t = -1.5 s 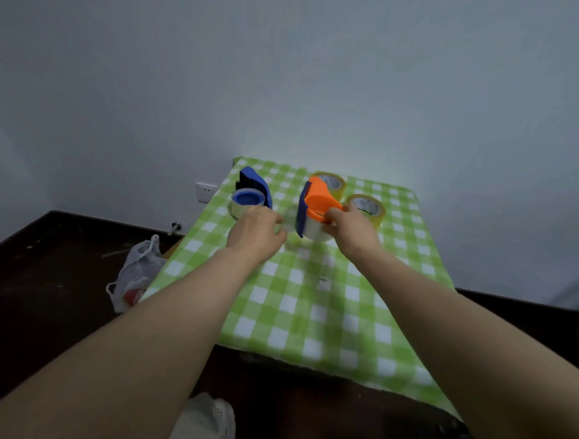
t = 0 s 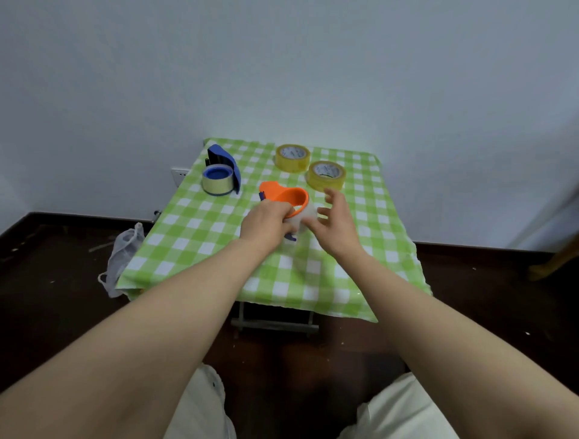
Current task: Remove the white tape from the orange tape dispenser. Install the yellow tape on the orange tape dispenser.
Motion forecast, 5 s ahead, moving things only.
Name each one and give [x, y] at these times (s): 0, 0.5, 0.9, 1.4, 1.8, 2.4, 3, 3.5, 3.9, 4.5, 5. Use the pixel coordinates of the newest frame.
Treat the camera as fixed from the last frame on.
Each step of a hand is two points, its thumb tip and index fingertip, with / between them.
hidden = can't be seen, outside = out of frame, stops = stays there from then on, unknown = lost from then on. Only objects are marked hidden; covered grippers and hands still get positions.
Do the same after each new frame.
orange and blue tape dispenser: [283, 199] [286, 210] [280, 227] [277, 220] [266, 210] [265, 214] [249, 217] [261, 214] stops
white tape roll: [298, 217] [299, 207] [294, 211] [299, 206] [326, 218] [319, 246] [331, 236] stops
yellow tape roll: [326, 176] [326, 176] [326, 176] [326, 176] [326, 176] [326, 176] [326, 176] [326, 176] [326, 176] [325, 173] [302, 167]
left hand: [293, 226]/[286, 226] [295, 223]/[288, 217] [285, 204]/[288, 199] [276, 199]/[275, 194] [260, 184]/[255, 185] [249, 198]/[235, 206] [234, 231]/[228, 235] [239, 193]/[237, 208] [287, 175]/[288, 175] [287, 173]/[294, 174] [277, 176]/[274, 173]
right hand: [305, 217]/[324, 189] [303, 205]/[304, 208] [299, 209]/[297, 205] [303, 209]/[300, 200] [333, 227]/[330, 219] [305, 213]/[312, 215] [282, 218]/[279, 225] [288, 197]/[293, 213] [332, 183]/[327, 182] [328, 180]/[320, 172] [305, 189]/[306, 171]

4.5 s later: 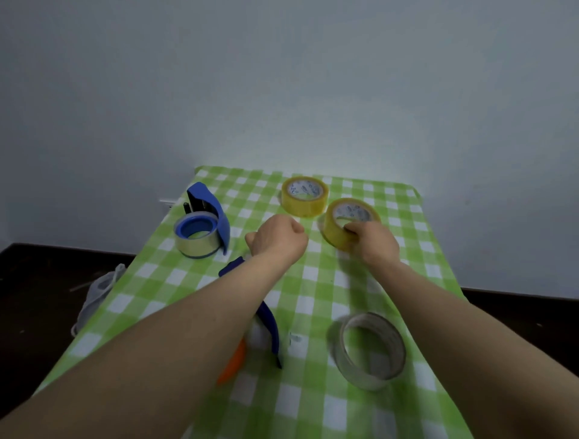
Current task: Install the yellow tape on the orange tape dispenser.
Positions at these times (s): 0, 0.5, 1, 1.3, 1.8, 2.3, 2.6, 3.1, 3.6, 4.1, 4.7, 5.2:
orange and blue tape dispenser: [260, 324] [260, 324] [260, 324] [260, 324] [260, 324] [260, 324] [260, 324] [260, 324] [216, 338] [241, 336] [282, 361] [269, 365]
yellow tape roll: [350, 224] [318, 238] [292, 343] [306, 393] [188, 368] [199, 348] [203, 354] [198, 362] [211, 352] [233, 346] [259, 377] [265, 399]
left hand: [294, 231]/[305, 232] [273, 262]/[271, 248] [276, 330]/[282, 321] [306, 424]/[314, 379] [101, 356]/[119, 358] [131, 342]/[143, 345] [160, 341]/[158, 353] [183, 349]/[167, 349] [204, 343]/[186, 348] [214, 327]/[196, 297] [257, 396]/[272, 379] [275, 431]/[276, 383]
right hand: [356, 237]/[344, 222] [322, 279]/[324, 244] [299, 424]/[302, 380] [320, 411]/[311, 385] [171, 425]/[177, 369] [193, 389]/[184, 349] [201, 381]/[196, 354] [200, 394]/[191, 344] [251, 339]/[255, 354] [248, 354]/[262, 354] [276, 374]/[295, 357] [265, 374]/[263, 375]

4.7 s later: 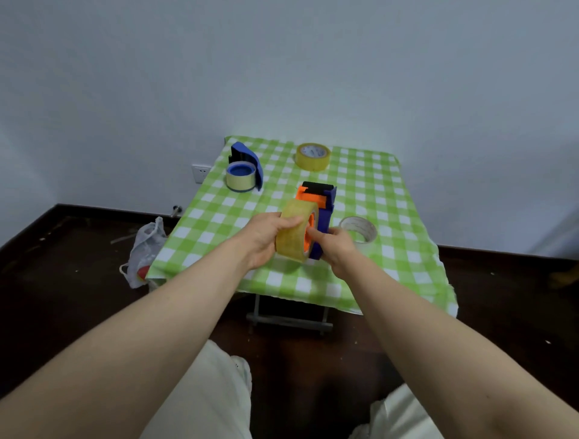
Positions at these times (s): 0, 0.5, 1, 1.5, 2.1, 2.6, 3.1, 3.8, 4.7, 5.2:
orange and blue tape dispenser: [313, 208] [308, 206] [301, 210] [299, 210] [303, 213] [299, 209] [291, 201] [300, 191] [295, 190] [292, 190]
yellow tape roll: [297, 230] [301, 238] [296, 243] [294, 242] [294, 246] [295, 242] [290, 233] [292, 223] [288, 221] [284, 222]
left hand: [302, 220]/[307, 222] [309, 244]/[307, 230] [293, 225]/[298, 231] [300, 228]/[300, 232] [299, 231]/[302, 237] [289, 223]/[297, 228] [296, 219]/[300, 223] [294, 206]/[297, 215] [292, 212]/[296, 213] [282, 208]/[286, 214]
right hand: [306, 230]/[313, 232] [303, 221]/[298, 231] [297, 244]/[293, 237] [296, 251]/[294, 238] [305, 220]/[297, 232] [303, 236]/[296, 235] [301, 234]/[298, 222] [302, 218]/[299, 217] [304, 213]/[298, 218] [293, 224]/[291, 217]

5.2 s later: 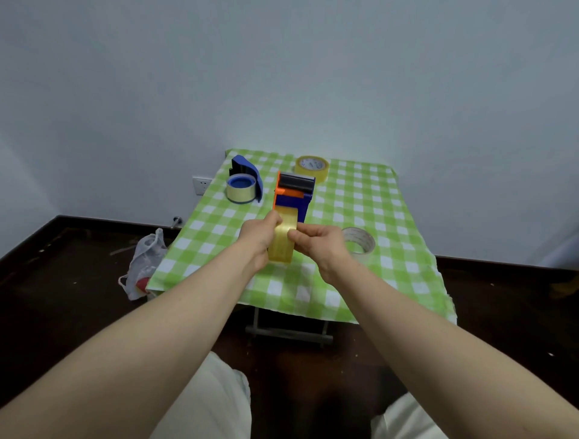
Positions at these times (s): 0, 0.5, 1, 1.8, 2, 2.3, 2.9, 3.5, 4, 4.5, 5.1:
orange and blue tape dispenser: [291, 202] [284, 207] [294, 209] [280, 208] [283, 209] [291, 209] [287, 221] [277, 221] [283, 222] stops
yellow tape roll: [283, 234] [278, 238] [284, 243] [276, 240] [278, 241] [284, 241] [288, 253] [283, 253] [289, 253] stops
left hand: [281, 219]/[286, 225] [286, 227]/[286, 230] [287, 232]/[288, 235] [283, 236]/[286, 232] [287, 228]/[286, 231] [288, 235]/[292, 233] [288, 254]/[293, 251] [283, 234]/[284, 239] [289, 234]/[288, 239] stops
right hand: [292, 235]/[290, 228] [289, 245]/[286, 234] [295, 220]/[287, 237] [287, 246]/[285, 235] [284, 253]/[288, 239] [293, 236]/[290, 229] [288, 238]/[286, 246] [295, 242]/[287, 243] [293, 254]/[283, 244] [282, 249]/[278, 246] [286, 251]/[286, 248]

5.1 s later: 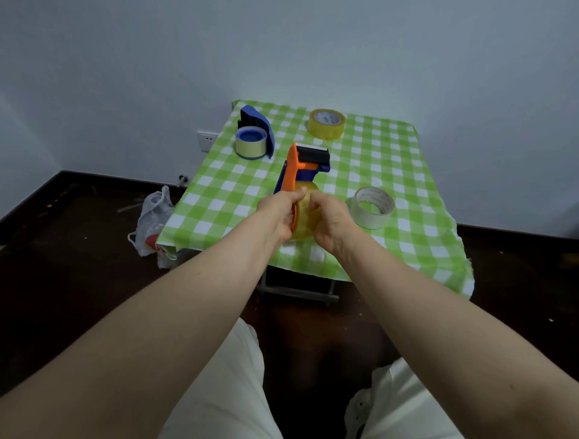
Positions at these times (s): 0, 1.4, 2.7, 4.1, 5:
orange and blue tape dispenser: [299, 177] [294, 176] [292, 168] [318, 155] [319, 174]
yellow tape roll: [305, 211] [300, 210] [291, 205] [313, 192] [294, 201]
left hand: [309, 190]/[307, 196] [302, 189]/[301, 195] [313, 215]/[312, 200] [336, 200]/[329, 188] [321, 172]/[312, 194]
right hand: [302, 208]/[302, 205] [311, 208]/[299, 200] [301, 171]/[301, 174] [337, 139]/[333, 143] [338, 127]/[337, 132]

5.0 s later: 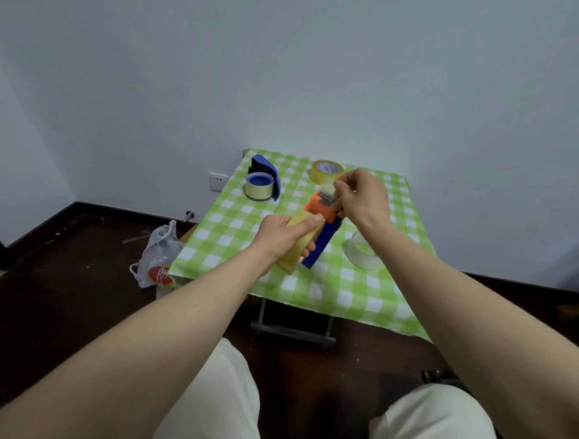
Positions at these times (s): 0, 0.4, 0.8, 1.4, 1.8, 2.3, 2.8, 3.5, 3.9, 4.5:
orange and blue tape dispenser: [321, 219] [324, 225] [323, 225] [320, 225] [320, 229] [321, 226] [326, 228] [325, 232] [325, 232] [329, 227]
yellow tape roll: [299, 241] [302, 252] [302, 254] [299, 254] [300, 251] [299, 246] [304, 246] [301, 241] [299, 242] [299, 236]
left hand: [322, 217]/[314, 236] [319, 240]/[317, 246] [324, 243]/[313, 247] [326, 233]/[300, 247] [326, 247]/[318, 245] [327, 239]/[317, 243] [334, 243]/[323, 245] [323, 228]/[313, 236] [315, 206]/[303, 232] [312, 202]/[300, 227]
right hand: [337, 181]/[336, 185] [332, 210]/[349, 198] [335, 217]/[343, 218] [329, 206]/[336, 209] [327, 198]/[334, 202] [328, 195]/[338, 201] [342, 195]/[347, 203] [348, 195]/[357, 205] [341, 211]/[341, 214] [347, 217]/[326, 209]

